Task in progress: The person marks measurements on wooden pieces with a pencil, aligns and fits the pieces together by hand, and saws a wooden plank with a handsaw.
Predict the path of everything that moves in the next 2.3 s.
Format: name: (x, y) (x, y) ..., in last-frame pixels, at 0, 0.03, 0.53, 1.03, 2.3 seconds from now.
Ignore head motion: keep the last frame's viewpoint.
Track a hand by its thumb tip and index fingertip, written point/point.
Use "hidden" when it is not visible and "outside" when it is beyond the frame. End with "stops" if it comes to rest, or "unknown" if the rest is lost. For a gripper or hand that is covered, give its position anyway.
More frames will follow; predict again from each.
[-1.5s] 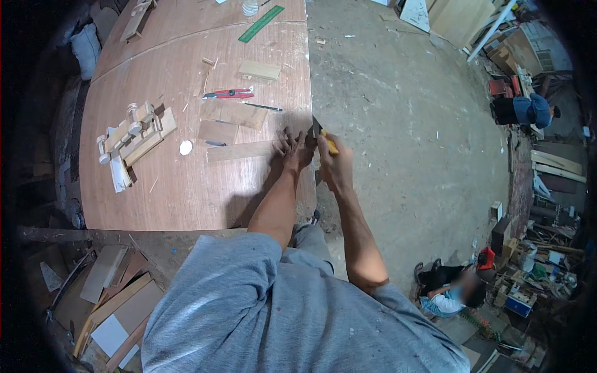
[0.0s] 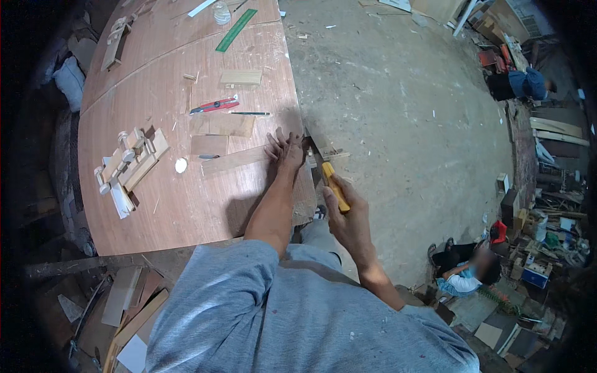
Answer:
handsaw with yellow handle: (326, 169) (324, 167) (325, 149) (321, 135) (324, 169)
right hand: (324, 183)/(331, 169) (325, 187)/(332, 172) (326, 165)/(328, 157) (320, 152)/(322, 145) (322, 181)/(325, 170)

